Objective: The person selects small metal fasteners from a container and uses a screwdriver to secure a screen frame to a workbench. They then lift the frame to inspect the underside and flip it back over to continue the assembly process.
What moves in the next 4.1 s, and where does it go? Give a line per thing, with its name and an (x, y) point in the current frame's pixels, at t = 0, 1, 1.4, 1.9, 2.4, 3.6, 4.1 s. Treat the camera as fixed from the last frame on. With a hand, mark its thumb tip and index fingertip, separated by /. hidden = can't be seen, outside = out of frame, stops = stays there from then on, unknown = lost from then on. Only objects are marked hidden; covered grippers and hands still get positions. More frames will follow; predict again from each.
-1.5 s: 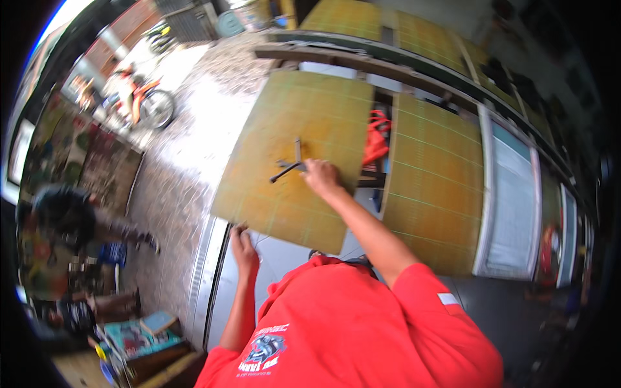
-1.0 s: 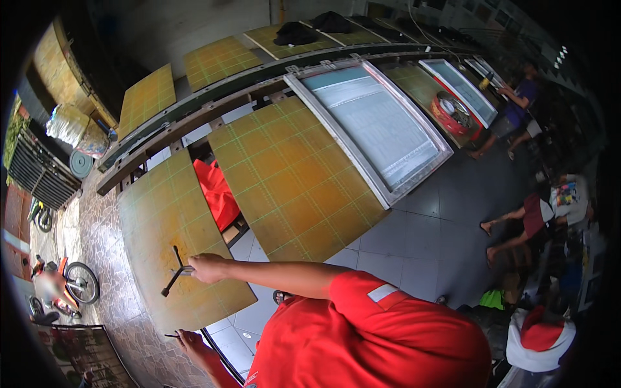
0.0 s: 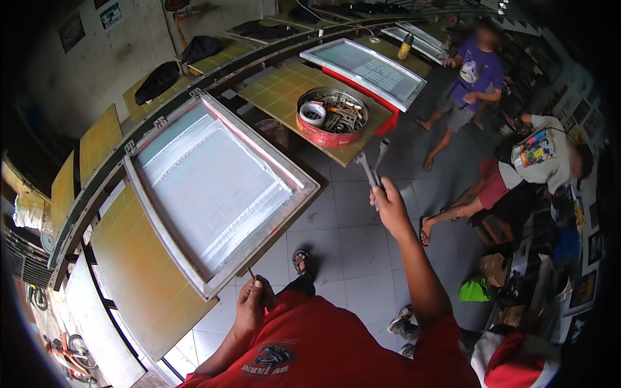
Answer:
Y-shaped socket wrench: (374, 176) (321, 96) (323, 95) (353, 71) (382, 50) hidden hidden
long metal bolt: (252, 275) (322, 155) (310, 147) stops
left hand: (256, 281)/(264, 293) (329, 156)/(339, 162) (318, 149)/(327, 153) (318, 147)/(325, 151) (315, 153)/(321, 156) (322, 151)/(328, 152) (314, 150)/(323, 151)
right hand: (375, 187)/(372, 190) (330, 100)/(327, 95) (331, 106)/(329, 104) (331, 111)/(330, 108) (333, 113)/(332, 111) (330, 102)/(329, 101) (331, 108)/(330, 105)

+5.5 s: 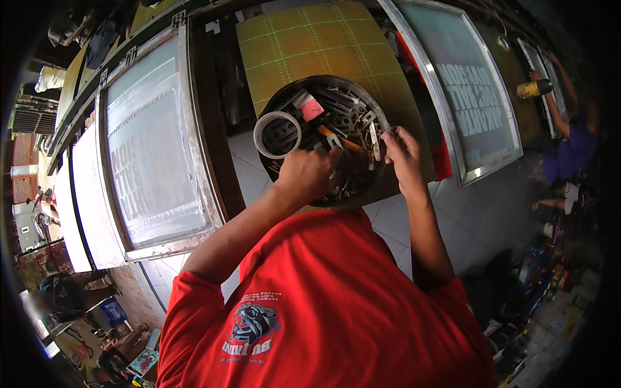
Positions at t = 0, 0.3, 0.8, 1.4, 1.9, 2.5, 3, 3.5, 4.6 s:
long metal bolt: hidden hidden hidden (304, 90) (316, 126) (300, 131) (307, 141) hidden (319, 159)
slotted metal brackets: (330, 143) (324, 124) (327, 123) (323, 112) stops
left hand: (336, 178)/(331, 157) (319, 137)/(310, 127) (315, 131)/(304, 118) (306, 109)/(294, 103) (333, 150)/(328, 147) (305, 155)/(302, 157) (309, 163)/(304, 163) (312, 175)/(307, 165) (311, 175)/(304, 170)
right hand: (387, 131)/(382, 140) (389, 137)/(379, 139) (339, 157)/(342, 151) (332, 150)/(334, 145) (348, 152)/(348, 151) (353, 135)/(329, 145) (388, 139)/(378, 133) (369, 169)/(378, 165) (375, 156)/(377, 152)

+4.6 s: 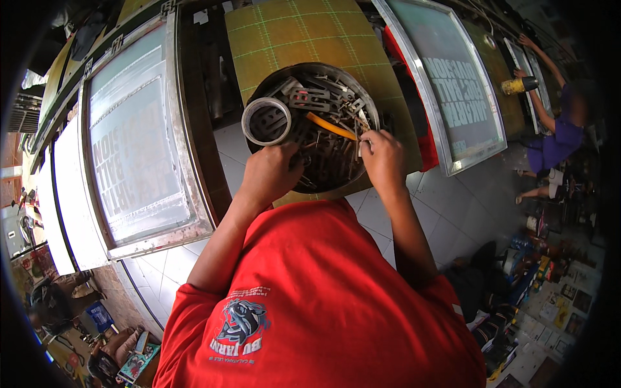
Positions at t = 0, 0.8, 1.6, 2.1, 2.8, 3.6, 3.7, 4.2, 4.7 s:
long metal bolt: (308, 146) (308, 140) hidden hidden (316, 151) (270, 159) (275, 157) (318, 138) (314, 128)
long metal bolt: hidden hidden hidden hidden hidden hidden hidden (355, 124) (342, 142)
left hand: (300, 162)/(292, 157) (298, 161)/(295, 147) (292, 163)/(292, 145) (256, 179)/(255, 169) (324, 161)/(327, 157) (266, 160)/(269, 163) (273, 156)/(277, 160) (310, 138)/(310, 141) (306, 140)/(315, 135)
right hand: (364, 144)/(365, 140) (349, 164)/(349, 153) (348, 165)/(346, 156) (346, 170)/(344, 163) (328, 167)/(325, 169) (358, 139)/(362, 136) (360, 141)/(364, 137) (350, 132)/(345, 126) (350, 142)/(336, 127)

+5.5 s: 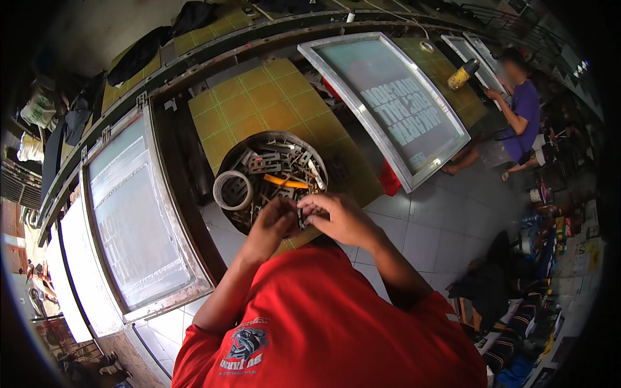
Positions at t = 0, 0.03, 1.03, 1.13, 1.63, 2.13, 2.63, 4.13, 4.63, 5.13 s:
long metal bolt: hidden hidden (402, 209) (400, 209) (400, 204) (407, 208) (406, 213) (412, 204) (407, 204) (382, 197)
long metal bolt: (300, 210) (304, 213) (421, 214) (421, 211) (423, 221) (431, 221) (435, 223) (436, 216) (428, 214) (406, 205)
left hand: (295, 215)/(295, 206) (300, 219)/(299, 210) (415, 224)/(413, 221) (415, 224)/(413, 221) (418, 225)/(416, 220) (423, 229)/(421, 224) (423, 235)/(422, 229) (429, 223)/(425, 221) (425, 219)/(421, 217) (405, 213)/(401, 211)
right hand: (311, 217)/(303, 206) (313, 220)/(306, 208) (425, 210)/(423, 210) (425, 208)/(425, 208) (432, 220)/(431, 220) (439, 218)/(437, 217) (447, 218)/(445, 214) (448, 211)/(445, 213) (434, 209)/(432, 206) (407, 193)/(410, 192)

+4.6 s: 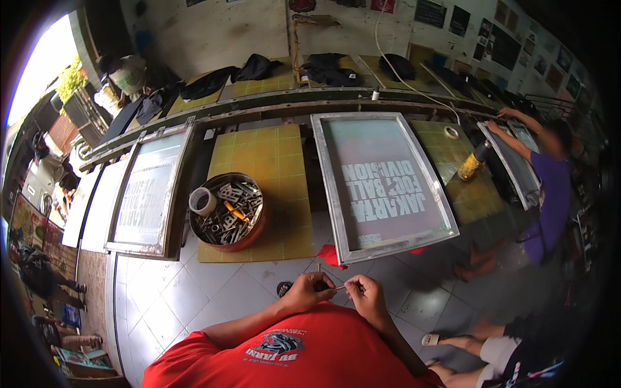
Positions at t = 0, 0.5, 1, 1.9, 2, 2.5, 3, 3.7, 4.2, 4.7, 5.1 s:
long metal bolt: (319, 269) (293, 250) (246, 235) hidden hidden hidden hidden hidden (252, 164) (293, 140) (303, 125)
long metal bolt: (340, 288) (313, 267) (268, 250) (254, 227) (252, 222) (258, 217) (261, 211) (258, 188) (269, 165) (296, 153) hidden
left hand: (334, 291)/(331, 288) (308, 273)/(306, 271) (261, 254)/(259, 252) (252, 233)/(249, 233) (252, 231)/(249, 230) (261, 222)/(255, 221) (263, 216)/(260, 216) (256, 187)/(262, 191) (268, 168)/(270, 172) (294, 138)/(292, 143) (305, 125)/(303, 128)
right hand: (346, 285)/(348, 283) (317, 257)/(323, 258) (269, 241)/(274, 241) (255, 220)/(263, 222) (252, 215)/(258, 217) (258, 206)/(262, 211) (258, 201)/(263, 207) (258, 174)/(253, 180) (277, 173)/(276, 175) (297, 148)/(298, 152) (307, 133)/(304, 136)

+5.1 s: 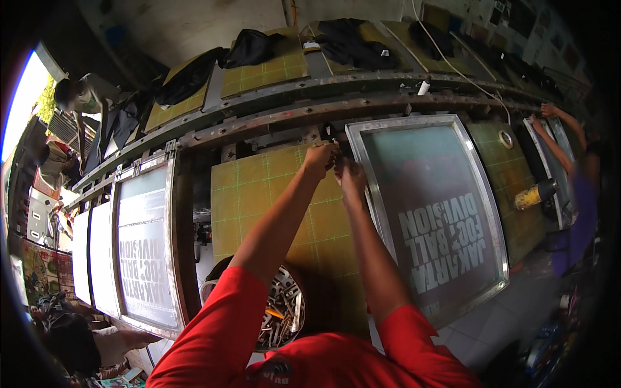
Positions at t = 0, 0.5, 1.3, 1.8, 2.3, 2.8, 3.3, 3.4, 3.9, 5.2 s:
long metal bolt: (336, 145) (332, 133) (338, 120) (341, 120) (344, 119) (339, 118) (322, 174) (319, 183) (316, 197) (318, 211)
long metal bolt: hidden hidden (318, 181) (319, 182) (320, 184) (318, 179) (314, 200) (314, 210) (322, 227) (318, 254)
left hand: (338, 144)/(336, 149) (330, 136)/(331, 139) (339, 120)/(338, 123) (341, 119)/(341, 122) (345, 119)/(345, 121) (339, 116)/(340, 120) (322, 165)/(326, 168) (320, 173)/(324, 177) (315, 187)/(320, 190) (317, 204)/(320, 208)
right hand: (344, 159)/(339, 161) (332, 164)/(332, 169) (322, 185)/(324, 185) (322, 185)/(324, 184) (323, 186)/(324, 186) (326, 184)/(326, 181) (334, 201)/(325, 175) (334, 211)/(323, 183) (341, 238)/(327, 205) (335, 262)/(322, 228)

